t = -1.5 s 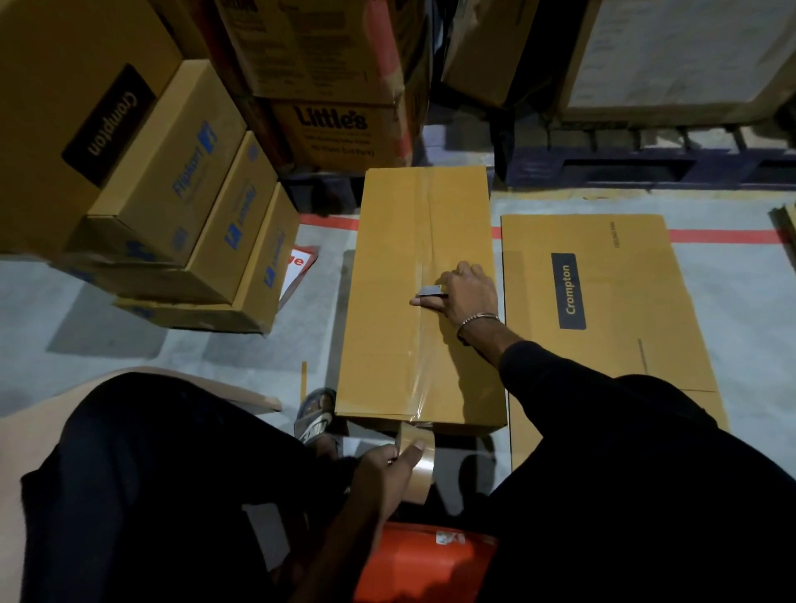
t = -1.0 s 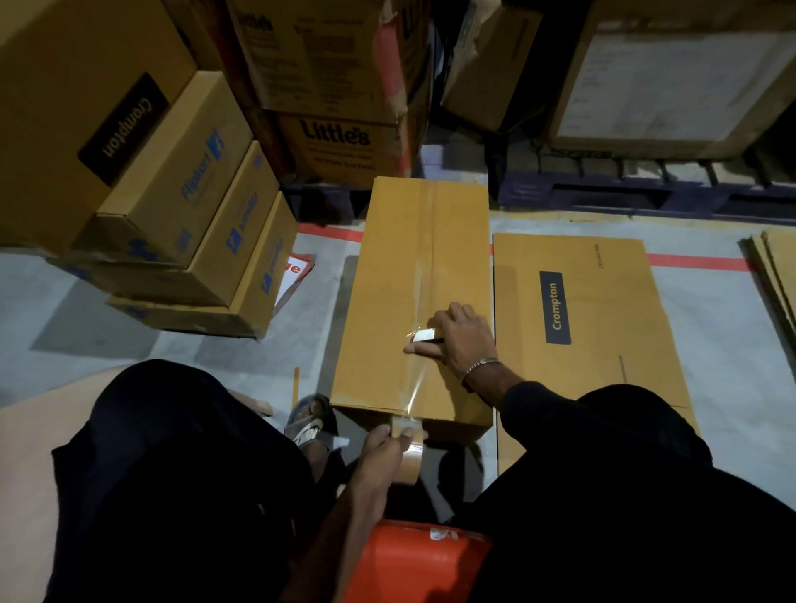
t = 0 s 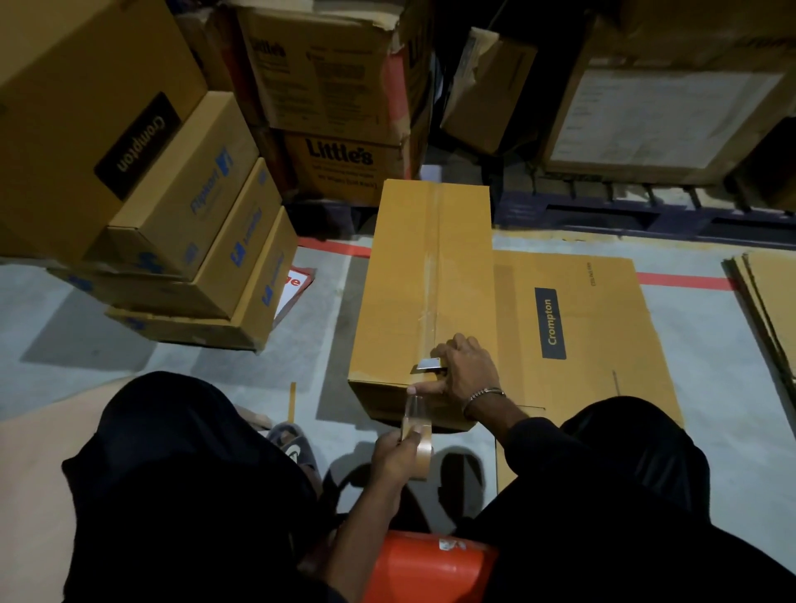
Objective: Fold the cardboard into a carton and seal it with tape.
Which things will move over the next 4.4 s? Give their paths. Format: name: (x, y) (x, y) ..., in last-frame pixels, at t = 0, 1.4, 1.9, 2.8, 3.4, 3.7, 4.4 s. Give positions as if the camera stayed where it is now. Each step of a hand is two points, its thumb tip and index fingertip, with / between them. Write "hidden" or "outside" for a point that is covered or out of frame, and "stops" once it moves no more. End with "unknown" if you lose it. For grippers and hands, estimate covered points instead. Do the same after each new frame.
roll of packing tape: (418, 450) (416, 457) (409, 462) (399, 468) (386, 459) (350, 395) (342, 387)
small knife with orange handle: (434, 364) (425, 412) (454, 413) (426, 365) (437, 351) (451, 316) (441, 332)
left hand: (419, 426)/(421, 441) (409, 422)/(410, 419) (410, 426)/(405, 426) (401, 433)/(397, 436) (393, 419)/(389, 421) (366, 354)/(367, 356) (364, 385)/(373, 371)
right hand: (412, 388)/(438, 356) (430, 415)/(418, 397) (468, 415)/(464, 402) (425, 400)/(434, 360) (420, 388)/(440, 358) (439, 329)/(458, 311) (402, 371)/(407, 368)

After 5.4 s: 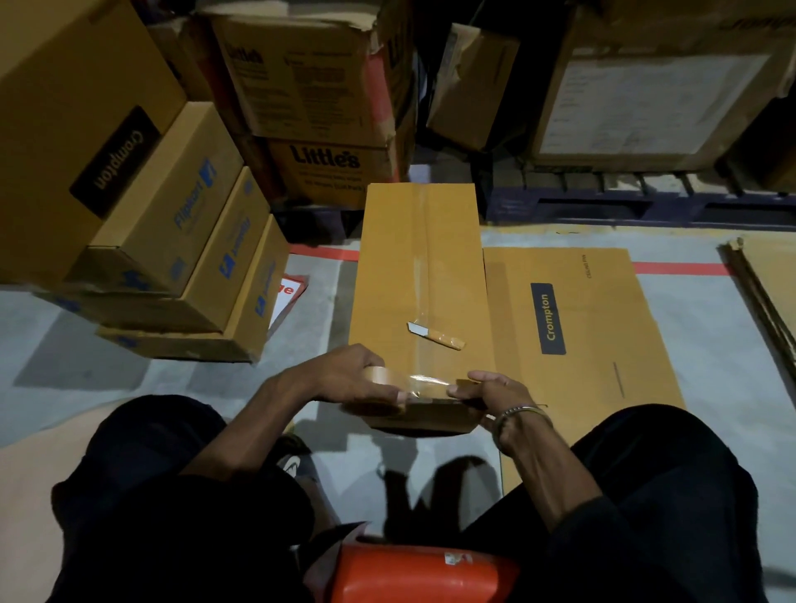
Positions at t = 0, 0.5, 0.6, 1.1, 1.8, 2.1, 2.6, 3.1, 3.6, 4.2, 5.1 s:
roll of packing tape: (376, 389) (296, 397) (302, 390) (300, 388) (320, 406) (320, 400) (320, 403) (323, 410) (354, 413) (327, 411) (313, 418)
small knife with orange handle: (435, 336) (435, 336) (435, 336) (435, 336) (435, 336) (435, 336) (435, 336) (435, 336) (435, 336) (435, 336) (433, 306)
left hand: (405, 399)/(375, 396) (345, 386)/(301, 393) (342, 383)/(300, 392) (337, 377)/(300, 389) (339, 384)/(317, 402) (341, 385)/(313, 400) (342, 384)/(314, 399) (346, 387)/(317, 404) (374, 385)/(343, 413) (367, 400)/(334, 400) (340, 400)/(344, 403)
right hand: (451, 395)/(466, 378) (501, 391)/(524, 392) (503, 393)/(527, 394) (512, 400)/(544, 387) (499, 388)/(509, 369) (356, 387)/(360, 380) (409, 387)/(402, 381) (490, 387)/(485, 372) (484, 369)/(497, 369) (444, 376)/(471, 355) (458, 323)/(453, 313)

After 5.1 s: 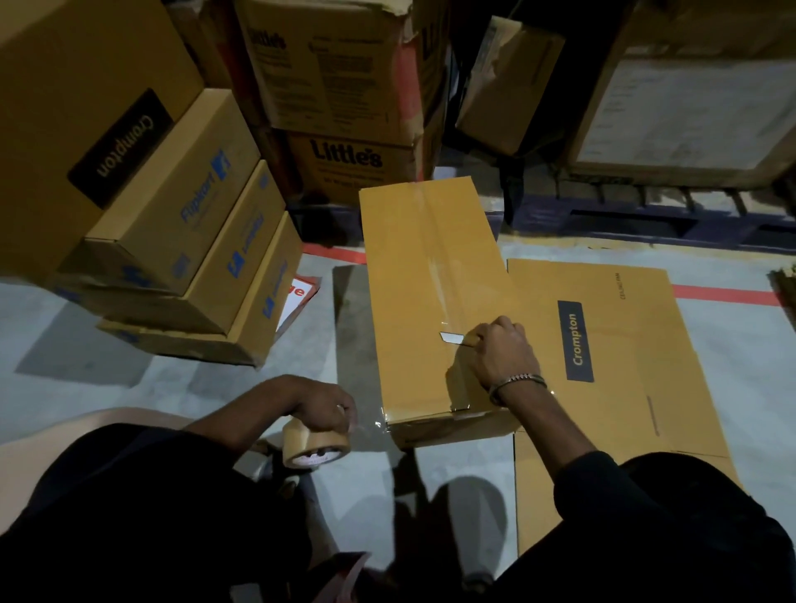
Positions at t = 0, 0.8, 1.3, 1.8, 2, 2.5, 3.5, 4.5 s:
roll of packing tape: (315, 444) (317, 438) (317, 441) (322, 440) (318, 437) (275, 379) (273, 377) (357, 341)
small knife with orange handle: (465, 339) (385, 469) (294, 484) (310, 466) (321, 487) (343, 409) (369, 419) (503, 305)
left hand: (346, 425)/(349, 427) (351, 428)/(343, 423) (353, 431)/(342, 428) (356, 433)/(345, 427) (351, 431)/(343, 424) (312, 367)/(312, 366) (304, 354)/(309, 358) (348, 325)/(360, 315)
right hand: (483, 347)/(477, 335) (447, 407)/(423, 408) (364, 450)/(371, 419) (367, 449)/(371, 420) (369, 474)/(375, 466) (370, 392)/(402, 387) (398, 430)/(409, 392) (510, 320)/(515, 309)

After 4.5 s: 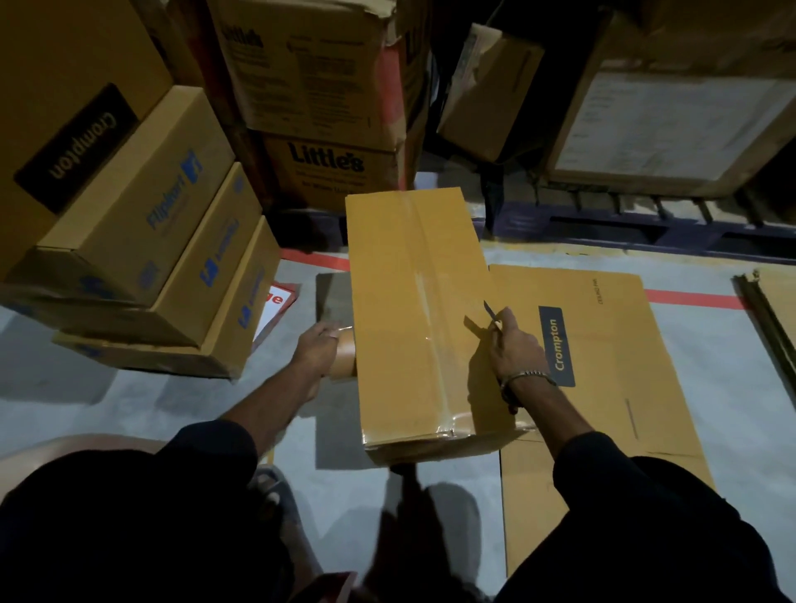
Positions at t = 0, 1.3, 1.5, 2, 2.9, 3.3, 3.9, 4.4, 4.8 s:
brown cardboard carton: (427, 323) (427, 281) stops
roll of packing tape: (341, 353) (361, 283) (382, 271) (394, 284) (378, 243) (339, 215) (320, 232) (323, 241) (331, 253)
small knife with orange handle: (495, 318) (440, 316) stops
left hand: (331, 338)/(343, 327) (361, 254)/(374, 248) (384, 246)/(402, 245) (407, 262)/(421, 269) (398, 232)/(385, 242) (353, 198)/(322, 208) (348, 217)/(323, 228) (351, 229)/(332, 237) (352, 234)/(339, 247)
right hand: (498, 330)/(502, 319) (446, 330)/(451, 319) (437, 315)/(450, 301) (424, 272)/(429, 262) (499, 234)/(517, 222) (502, 222)/(521, 215) (494, 224)/(510, 220) (487, 236)/(504, 232) (483, 243)/(480, 239)

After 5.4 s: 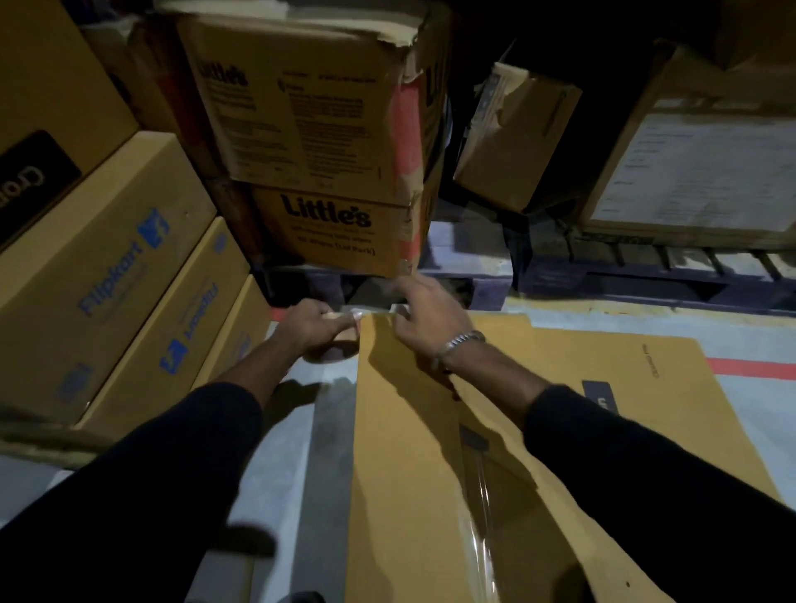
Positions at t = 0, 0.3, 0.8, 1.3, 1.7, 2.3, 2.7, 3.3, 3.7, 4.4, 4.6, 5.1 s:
brown cardboard carton: (460, 458) (455, 473) (464, 467) (455, 467) (430, 470) (430, 470) (430, 470) (430, 470) (430, 470) (433, 435) (432, 446) (457, 524)
roll of packing tape: (331, 341) (327, 342) (325, 341) (310, 351) (295, 351) (280, 347) (277, 346) (276, 347) (262, 347) (242, 345) (236, 334) (195, 395)
small knife with orange handle: (495, 456) (495, 456) (495, 456) (495, 456) (480, 456) (414, 382) (329, 332) (322, 334) (366, 321) (346, 305) (349, 308) (427, 398)
left hand: (359, 313)/(337, 332) (351, 317)/(336, 334) (335, 323)/(332, 330) (330, 329)/(322, 326) (322, 325)/(331, 322) (323, 318)/(328, 320) (321, 318)/(324, 324) (326, 316)/(326, 322) (311, 320)/(312, 324) (307, 298)/(290, 310) (307, 296)/(282, 295) (293, 337)/(284, 341)
right hand: (396, 311)/(390, 290) (361, 314)/(369, 315) (488, 313)/(496, 324) (496, 316)/(502, 313) (480, 480)/(486, 424) (415, 388)/(413, 385) (332, 343)/(335, 358) (327, 348)/(337, 354) (367, 330)/(376, 335) (354, 328)/(376, 292) (329, 343)/(374, 298) (382, 421)/(436, 397)

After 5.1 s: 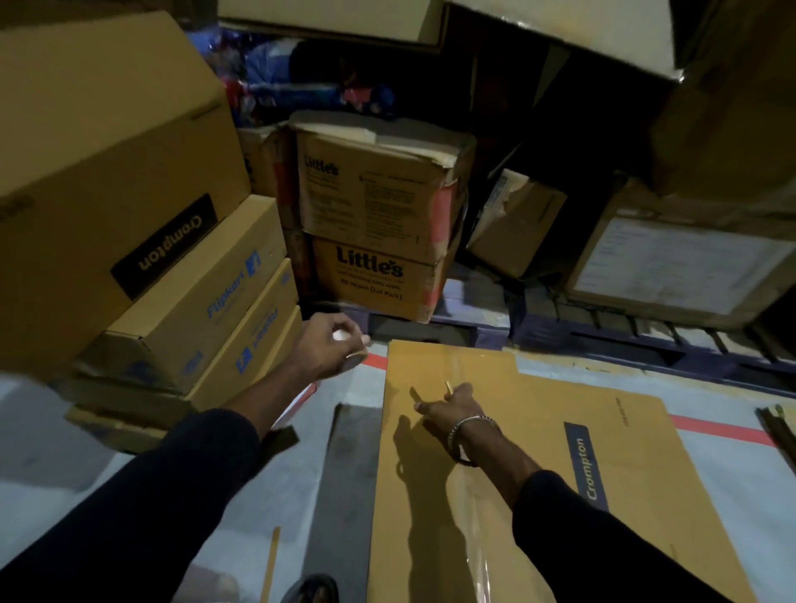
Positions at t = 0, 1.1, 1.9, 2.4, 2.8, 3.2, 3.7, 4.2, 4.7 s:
brown cardboard carton: (463, 479) (463, 479) (463, 479) (463, 479) (459, 467) (459, 467) (473, 443) (487, 405) (479, 419)
roll of packing tape: (341, 352) outside outside hidden hidden hidden hidden hidden hidden
small knife with orange handle: (449, 390) outside outside stops
left hand: (366, 341)/(360, 343) outside (136, 561)/(115, 511) (415, 423)/(398, 395) (438, 349)/(432, 337) (422, 334)/(402, 341) (425, 287)/(390, 292) (422, 378)/(364, 341) (434, 438)/(377, 399)
right hand: (414, 410)/(450, 400) outside (179, 464)/(203, 444) (457, 413)/(467, 396) (450, 369)/(463, 345) (486, 345)/(499, 358) (517, 299)/(528, 315) (593, 364)/(596, 344) (493, 447)/(583, 400)

